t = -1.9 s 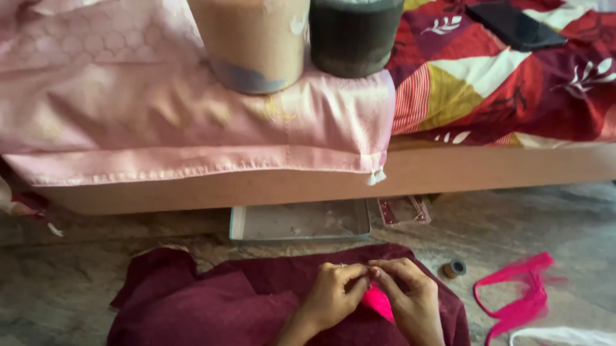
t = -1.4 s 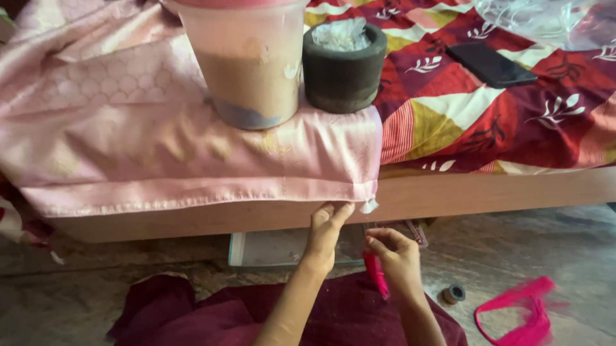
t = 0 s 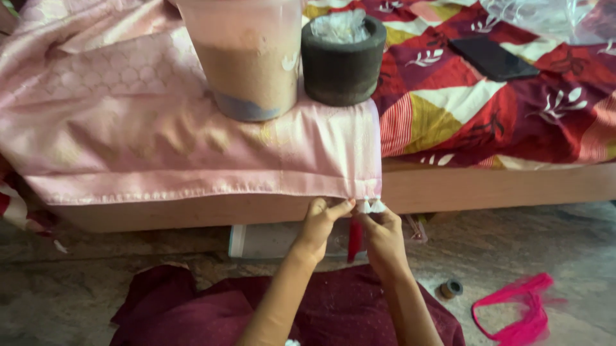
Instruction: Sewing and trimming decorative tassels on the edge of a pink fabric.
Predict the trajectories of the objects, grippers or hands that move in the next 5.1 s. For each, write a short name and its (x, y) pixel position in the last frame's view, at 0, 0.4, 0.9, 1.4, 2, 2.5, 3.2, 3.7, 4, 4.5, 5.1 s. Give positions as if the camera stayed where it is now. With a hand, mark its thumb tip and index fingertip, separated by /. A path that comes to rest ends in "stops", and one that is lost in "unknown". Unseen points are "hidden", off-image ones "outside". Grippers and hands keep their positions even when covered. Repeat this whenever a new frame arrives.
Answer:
bright pink tassel thread bundle: (354, 238) (343, 242) (354, 233) (338, 235) (338, 231) (338, 234) (361, 231) (355, 229) (351, 228) (353, 217) (354, 216)
sewing needle: hidden hidden hidden (355, 179) hidden hidden hidden hidden hidden (366, 169) (369, 155)
left hand: (351, 202)/(356, 200) (344, 191)/(349, 196) (344, 189)/(353, 189) (347, 191)/(354, 195) (334, 175)/(347, 183) (334, 175)/(343, 193) (363, 187)/(371, 184) (355, 186)/(365, 184) (352, 189)/(366, 187) stops
right hand: (357, 212)/(353, 203) (353, 204)/(352, 197) (354, 204)/(351, 199) (361, 200)/(387, 175) (338, 201)/(340, 195) (357, 189)/(343, 192) (370, 176)/(365, 171) (364, 168)/(359, 165) (367, 166)/(363, 161) (370, 156)/(367, 158) (376, 143)/(377, 141)

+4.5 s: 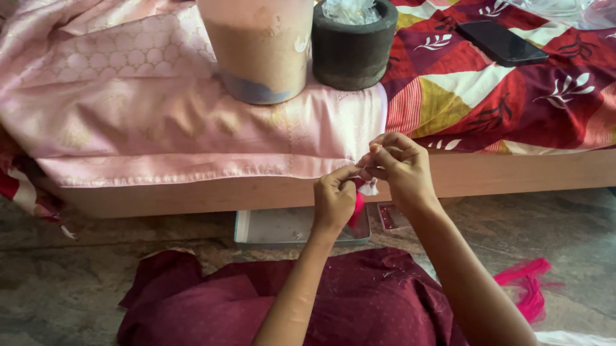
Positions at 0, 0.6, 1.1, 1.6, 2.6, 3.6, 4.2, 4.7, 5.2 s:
bright pink tassel thread bundle: (357, 208) (358, 207) (380, 142) (389, 132) hidden (354, 203) (351, 190) (341, 212) (351, 202)
sewing needle: (371, 159) (374, 145) (429, 47) (436, 31) hidden (351, 248) hidden hidden hidden
left hand: (352, 180)/(369, 174) (354, 179)/(370, 179) (354, 181)/(372, 183) (359, 188)/(378, 189) (363, 189)/(353, 187) (351, 198)/(341, 197) (345, 182)/(351, 192) (350, 182)/(357, 186) (347, 180)/(354, 183)
right hand: (375, 145)/(372, 148) (381, 133)/(382, 131) (438, 29)/(439, 32) (458, 1)/(458, 5) unknown

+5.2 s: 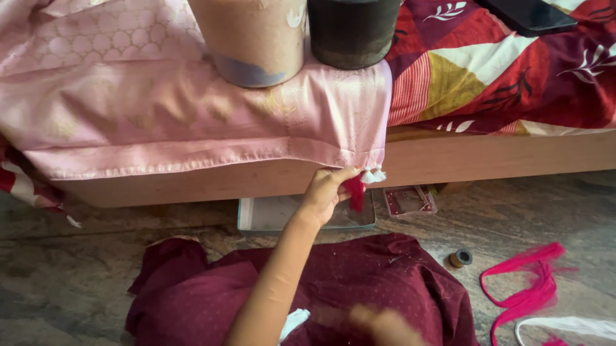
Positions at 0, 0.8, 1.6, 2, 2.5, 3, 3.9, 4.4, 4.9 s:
bright pink tassel thread bundle: (355, 192) (354, 193) (352, 198) (357, 217) (358, 200) (362, 235) (357, 221) (356, 214) (360, 191)
beige plastic comb: hidden (415, 200) (431, 217) (435, 224) (368, 315) (349, 317) stops
left hand: (351, 169)/(358, 173) (353, 169)/(360, 172) (360, 177)/(368, 176) (361, 178)/(368, 181) (360, 186)/(367, 188) (362, 199)/(368, 198) (362, 188)/(366, 190) stops
right hand: (368, 264)/(352, 235) (394, 211)/(380, 198) (403, 191)/(390, 189) (401, 203)/(388, 198) (387, 314)/(398, 305) (365, 186)/(356, 191) (358, 214)/(358, 203) (363, 337)/(373, 286) (386, 312)/(382, 281)

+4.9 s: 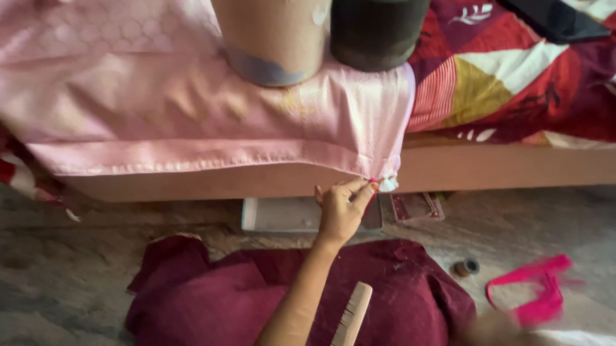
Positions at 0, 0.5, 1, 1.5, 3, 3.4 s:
bright pink tassel thread bundle: (372, 190) (368, 224) (376, 195) (368, 226) hidden hidden
thin gold thread: hidden (311, 111) (311, 111) (311, 111) (320, 120) (311, 123)
left hand: (375, 185)/(377, 188) (375, 184)/(378, 195) (376, 187)/(379, 196) (375, 186)/(378, 192) (377, 188)/(365, 184) (382, 187)/(372, 191)
right hand: (423, 322)/(422, 291) (321, 115)/(319, 108) (327, 114)/(326, 108) (320, 113)/(318, 108) (327, 122)/(330, 117) (325, 121)/(322, 115)

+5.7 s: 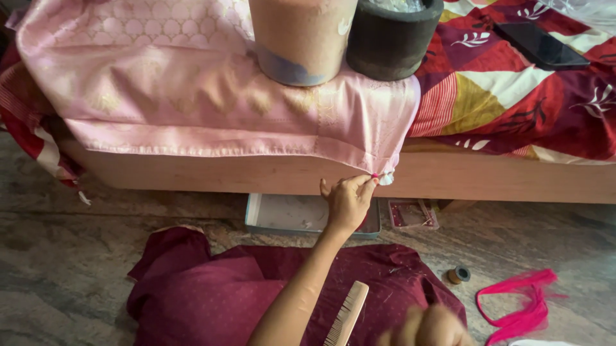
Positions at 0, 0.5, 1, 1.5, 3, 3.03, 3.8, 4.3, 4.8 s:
bright pink tassel thread bundle: (367, 213) (376, 177) (376, 177) (368, 215) (367, 187) (368, 187) (358, 198) (356, 200) (365, 210)
thin gold thread: hidden hidden hidden (382, 182) (374, 187) (374, 187) (362, 167) (368, 176) (376, 188)
left hand: (376, 180)/(376, 182) (377, 180)/(376, 181) (378, 179)/(377, 181) (377, 183)/(384, 187) (368, 191)/(369, 188) stops

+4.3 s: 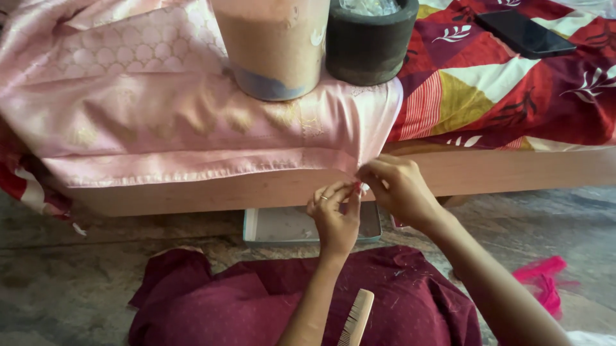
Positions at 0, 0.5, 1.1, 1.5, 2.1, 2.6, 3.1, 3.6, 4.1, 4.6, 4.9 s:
bright pink tassel thread bundle: (348, 202) (358, 212) (354, 183) (356, 187) (357, 189) (355, 218) (355, 187) (351, 215) (351, 216) (357, 183) (364, 197)
thin gold thread: (358, 177) (368, 189) (347, 172) (363, 186) (367, 192) (373, 198) (365, 187) (364, 191) (358, 180) (366, 190) (369, 186)
right hand: (361, 182)/(356, 175) (379, 195)/(373, 185) (347, 169)/(350, 168) (372, 189)/(367, 180) (379, 196)/(376, 190) (390, 200)/(387, 195) (376, 185)/(374, 182) (373, 196)/(371, 198) (368, 189)/(362, 176) (377, 194)/(374, 192) (376, 196)/(371, 189)

